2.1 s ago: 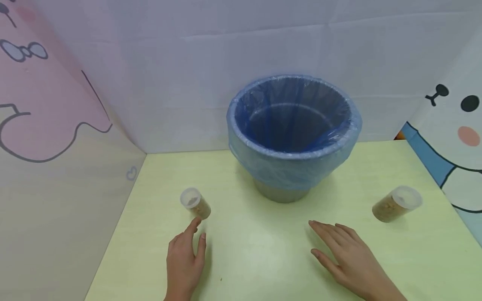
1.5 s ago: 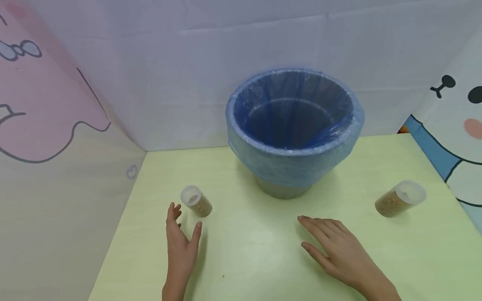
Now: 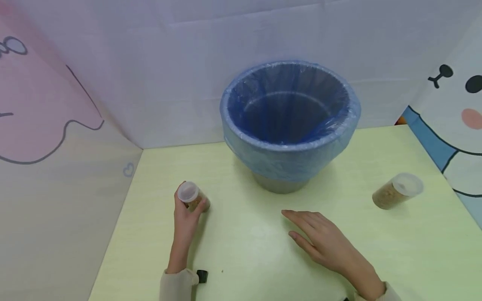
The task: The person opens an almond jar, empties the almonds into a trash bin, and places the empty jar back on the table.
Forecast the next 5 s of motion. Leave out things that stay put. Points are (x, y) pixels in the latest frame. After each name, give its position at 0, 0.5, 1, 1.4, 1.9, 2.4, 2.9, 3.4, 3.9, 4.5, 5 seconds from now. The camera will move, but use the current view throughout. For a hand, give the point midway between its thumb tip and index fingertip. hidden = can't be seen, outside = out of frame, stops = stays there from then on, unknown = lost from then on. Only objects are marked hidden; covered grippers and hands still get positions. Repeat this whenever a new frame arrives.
small clear almond jar: (195, 199) (201, 197) (221, 196) (237, 202) (256, 206) (268, 208) (272, 207) (270, 209) (269, 212) (267, 216) (265, 225)
translucent round jar lid: (188, 191) (198, 190) (223, 191) (245, 196) (266, 202) (280, 205) (285, 204) (284, 205) (285, 209) (283, 215) (282, 225)
left hand: (194, 192) (205, 192) (228, 195) (247, 201) (263, 205) (274, 208) (276, 206) (276, 207) (274, 209) (274, 215) (276, 229)
right hand: (285, 224) (276, 221) (278, 213) (279, 210) (279, 207) (279, 206) (279, 204) (278, 206) (278, 209) (276, 216) (272, 227)

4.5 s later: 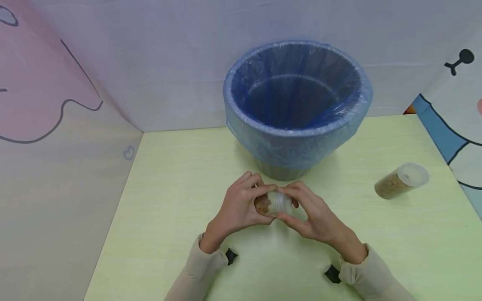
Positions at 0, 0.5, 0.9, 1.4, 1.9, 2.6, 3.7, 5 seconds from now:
translucent round jar lid: (285, 203) (283, 214) (284, 210) (283, 193) stops
left hand: (275, 203) (276, 216) (277, 212) (272, 196) stops
right hand: (278, 204) (273, 215) (277, 210) (279, 192) stops

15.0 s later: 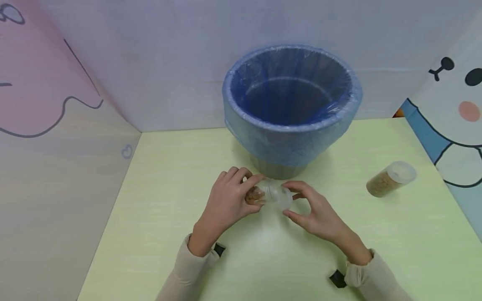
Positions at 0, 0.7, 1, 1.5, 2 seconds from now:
small clear almond jar: (258, 192) (245, 177) (242, 168) (235, 146) (238, 115)
translucent round jar lid: (284, 198) (283, 216) (283, 219) stops
left hand: (261, 192) (245, 176) (242, 165) (235, 143) (234, 108)
right hand: (283, 200) (283, 217) (285, 220) (286, 222) (304, 195)

